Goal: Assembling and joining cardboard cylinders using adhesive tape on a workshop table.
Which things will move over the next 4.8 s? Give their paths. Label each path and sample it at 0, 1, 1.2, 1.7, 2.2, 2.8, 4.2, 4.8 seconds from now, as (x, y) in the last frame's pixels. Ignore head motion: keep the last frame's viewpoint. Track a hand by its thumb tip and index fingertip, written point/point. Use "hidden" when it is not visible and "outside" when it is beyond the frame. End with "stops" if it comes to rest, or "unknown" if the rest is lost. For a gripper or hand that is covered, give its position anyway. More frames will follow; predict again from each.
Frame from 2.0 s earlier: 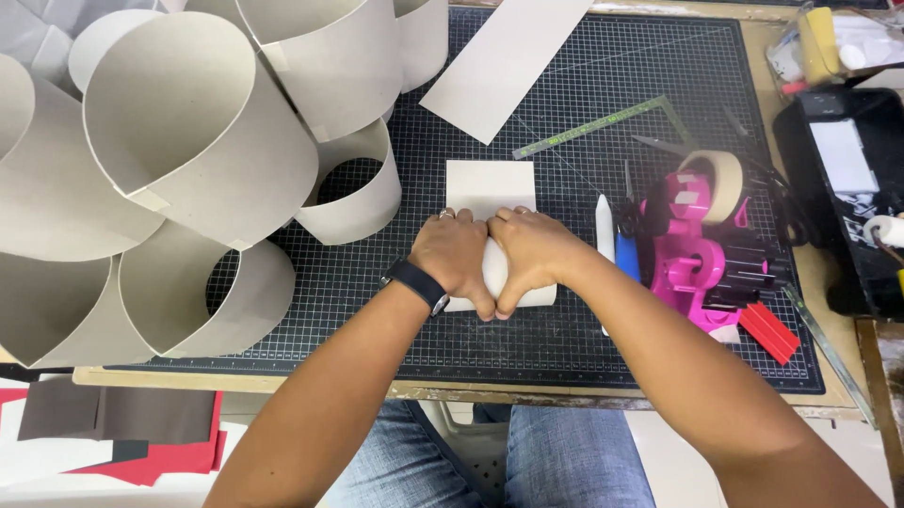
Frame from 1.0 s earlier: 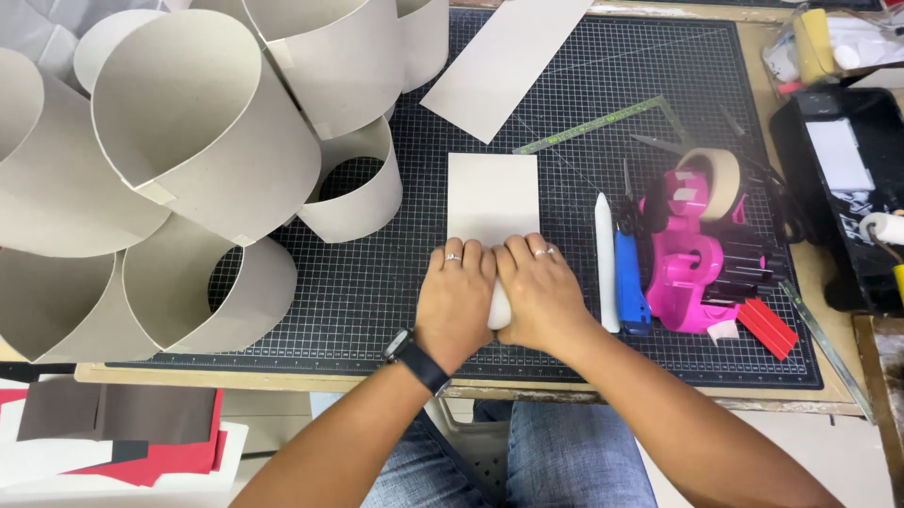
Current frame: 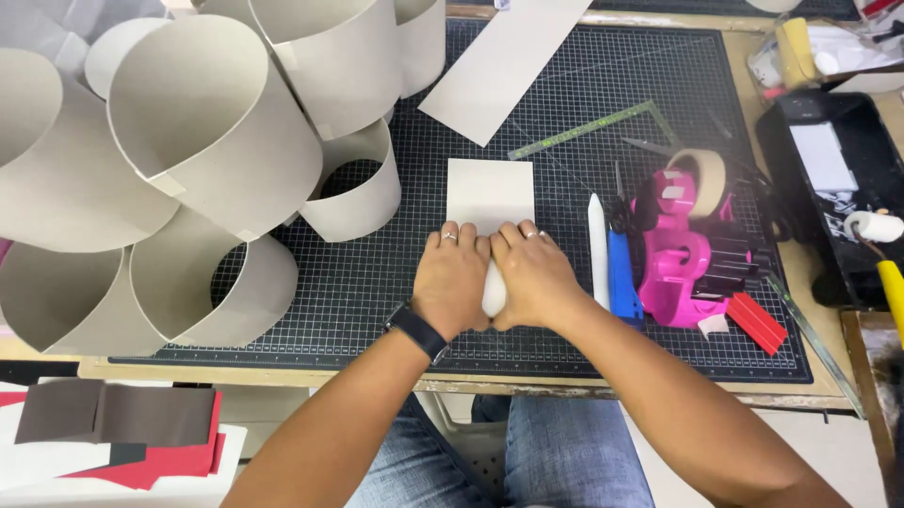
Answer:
grey cardboard strip: (490, 230) (490, 239) (491, 240) (491, 240) (493, 242) (493, 245) (488, 239) (492, 254)
left hand: (479, 319)/(477, 246) (457, 330)/(476, 251) (455, 332)/(476, 253) (444, 334)/(476, 255) (445, 327)/(476, 254) (448, 321)/(477, 261) (443, 330)/(475, 255) (467, 347)/(475, 260)
right hand: (500, 322)/(496, 249) (537, 341)/(496, 253) (537, 337)/(496, 255) (546, 336)/(496, 254) (545, 336)/(497, 254) (539, 328)/(499, 263) (544, 332)/(495, 253) (506, 359)/(489, 258)

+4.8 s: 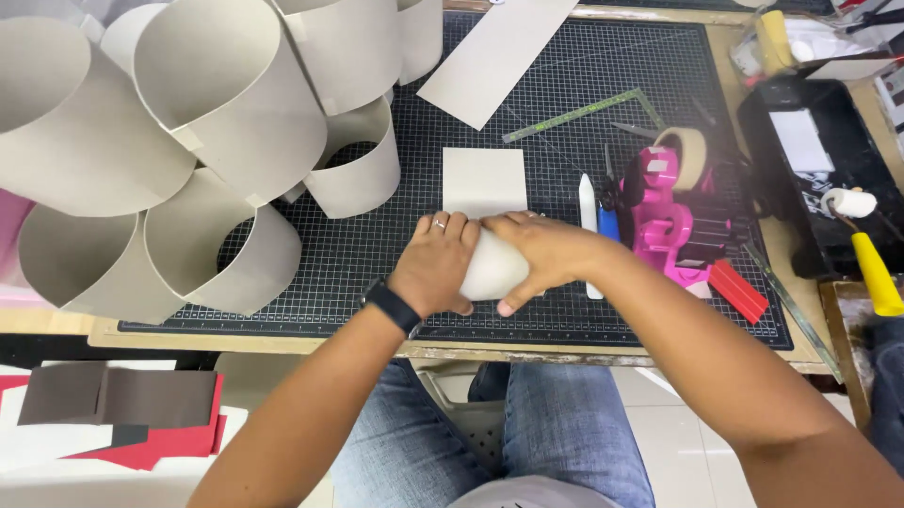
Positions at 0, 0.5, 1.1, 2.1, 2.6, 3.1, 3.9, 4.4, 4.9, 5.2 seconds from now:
grey cardboard strip: (486, 226) (490, 313) (462, 317) (491, 276) (512, 240) stops
red and white striped cylinder: hidden (475, 264) (537, 242) (524, 346) (515, 309) (517, 325) (522, 327) (522, 328) (524, 340) (525, 347)
left hand: (463, 317)/(471, 235) (475, 392)/(484, 384) (333, 340)/(290, 301) (475, 318)/(481, 283) (485, 370)/(465, 279) (497, 378)/(522, 329) (498, 377)/(521, 337) (513, 376)/(519, 338) (499, 359)/(523, 342) (505, 364)/(525, 359)
right hand: (499, 319)/(483, 230) (478, 299)/(464, 226) (533, 294)/(557, 210) (537, 382)/(520, 306) (522, 351)/(511, 282) (530, 397)/(515, 295) (537, 380)/(525, 312) (527, 374)/(523, 319) (530, 377)/(529, 344) (533, 377)/(533, 353)

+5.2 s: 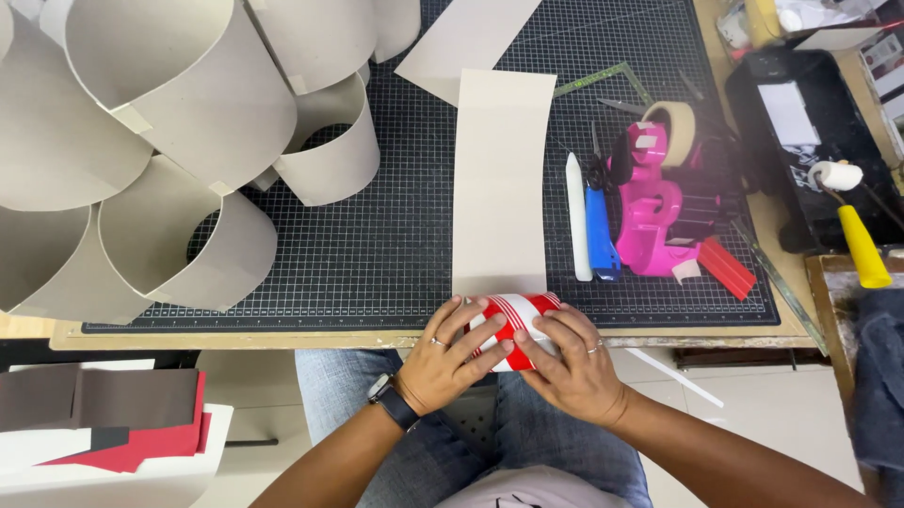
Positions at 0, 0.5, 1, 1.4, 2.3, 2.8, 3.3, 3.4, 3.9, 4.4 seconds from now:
grey cardboard strip: (500, 216) (498, 216) (498, 212) (498, 211) (498, 206) (499, 201) (500, 196) (500, 197) (500, 189) (499, 190)
red and white striped cylinder: (511, 330) (508, 328) (505, 321) (504, 320) (503, 308) (507, 301) (509, 290) (508, 288) (509, 275) (503, 262)
left hand: (492, 348)/(512, 344) (494, 346)/(511, 343) (497, 357)/(507, 321) (498, 357)/(510, 325) (501, 350)/(506, 313) (500, 345)/(506, 295) (503, 336)/(506, 278) (503, 333)/(506, 273) (498, 313)/(500, 257) (501, 300)/(500, 246)
right hand: (520, 361)/(519, 337) (514, 361)/(517, 334) (506, 349)/(505, 313) (508, 352)/(507, 309) (504, 345)/(505, 298) (507, 337)/(505, 285) (513, 326)/(508, 269) (513, 324)/(507, 265) (517, 305)/(507, 246) (497, 316)/(510, 242)

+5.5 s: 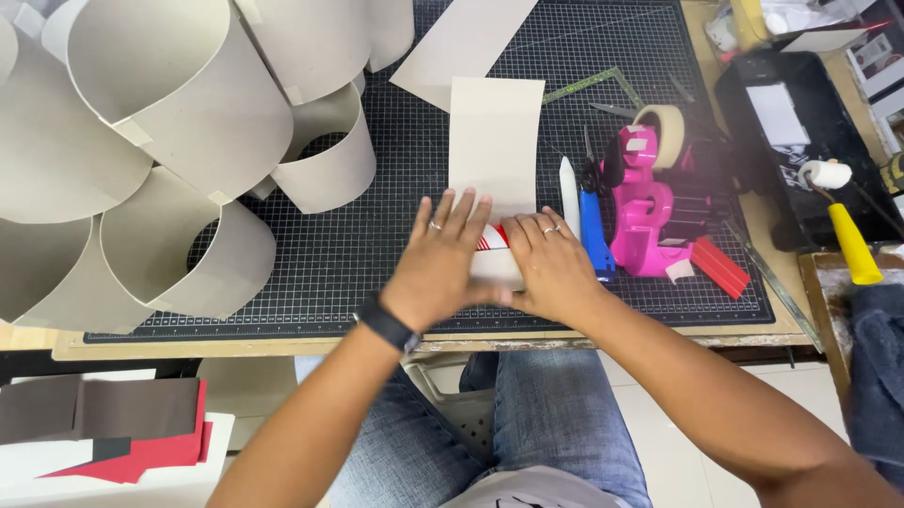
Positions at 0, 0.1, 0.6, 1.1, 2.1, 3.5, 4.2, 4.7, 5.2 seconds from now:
grey cardboard strip: (494, 183) (492, 185) (494, 186) (497, 174) (494, 168) (494, 163) stops
left hand: (501, 303)/(490, 208) (491, 328)/(494, 213) (481, 278)/(490, 208) (479, 276)/(492, 205) (480, 265)/(485, 201) (474, 252)/(478, 195) (480, 248)/(481, 192) (484, 246)/(486, 185) (485, 244)/(486, 182)
right hand: (504, 295)/(504, 222) (504, 296)/(505, 221) (505, 290)/(504, 211) (525, 289)/(519, 196) (530, 268)/(515, 196) (530, 253)/(511, 193) (514, 256)/(510, 179) (516, 251)/(511, 177) (521, 260)/(514, 171)

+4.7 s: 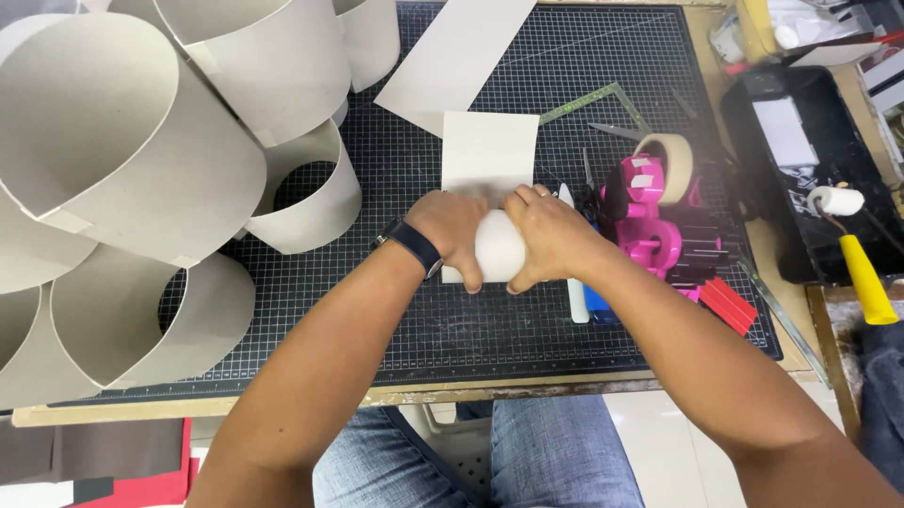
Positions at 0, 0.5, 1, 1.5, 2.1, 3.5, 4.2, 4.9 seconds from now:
grey cardboard strip: (490, 196) (489, 197) (489, 199) (489, 196) (490, 193) (506, 220) (485, 336) (488, 374)
red and white striped cylinder: hidden hidden hidden hidden hidden (483, 261) (461, 177) (530, 132)
left hand: (480, 295)/(481, 223) (482, 294)/(482, 221) (482, 294)/(482, 220) (483, 293)/(483, 221) (488, 294)/(486, 220) (465, 341)/(477, 302) (470, 476)/(484, 470) outside
right hand: (514, 297)/(508, 215) (520, 310)/(511, 209) (528, 308)/(513, 212) (528, 304)/(513, 216) (525, 303)/(509, 214) (520, 247)/(500, 231) (459, 233)/(494, 150) (508, 147)/(534, 61)

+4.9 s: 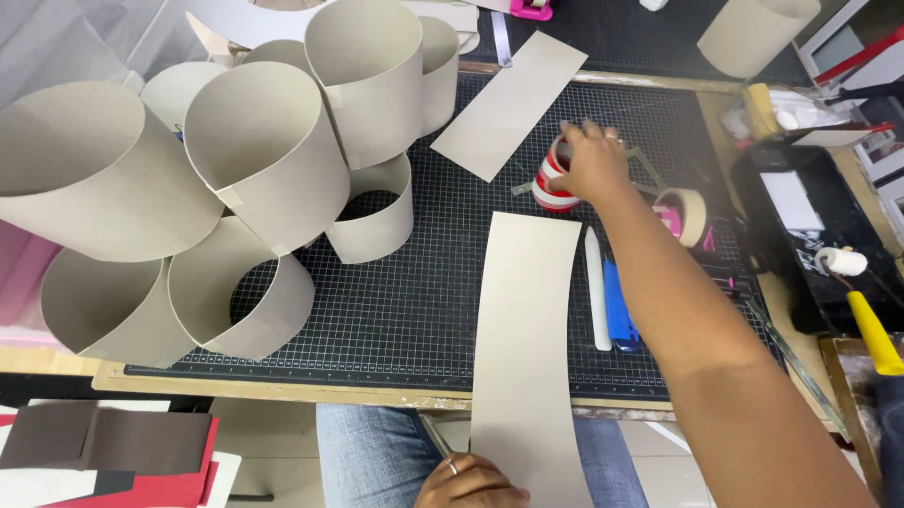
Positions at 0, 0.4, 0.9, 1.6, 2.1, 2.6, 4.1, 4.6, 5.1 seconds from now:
grey cardboard strip: (523, 360) (521, 354) (518, 334) (528, 356) (541, 352) (552, 352) (543, 342) (523, 328) (526, 321)
left hand: (518, 504)/(529, 494) (514, 507)/(537, 489) (508, 472)/(523, 460) (528, 457)/(541, 443) (528, 444)/(491, 347) (519, 438)/(517, 351) (535, 405)/(516, 349) (522, 371)/(496, 325) (520, 352)/(503, 313)
right hand: (541, 186)/(567, 119) (549, 210)/(565, 201) (599, 217)/(565, 225) (616, 297)/(603, 291) (602, 366)/(586, 338) (605, 391)/(595, 371) (563, 417)/(570, 358) (546, 356)/(547, 322) (545, 346)/(549, 322)

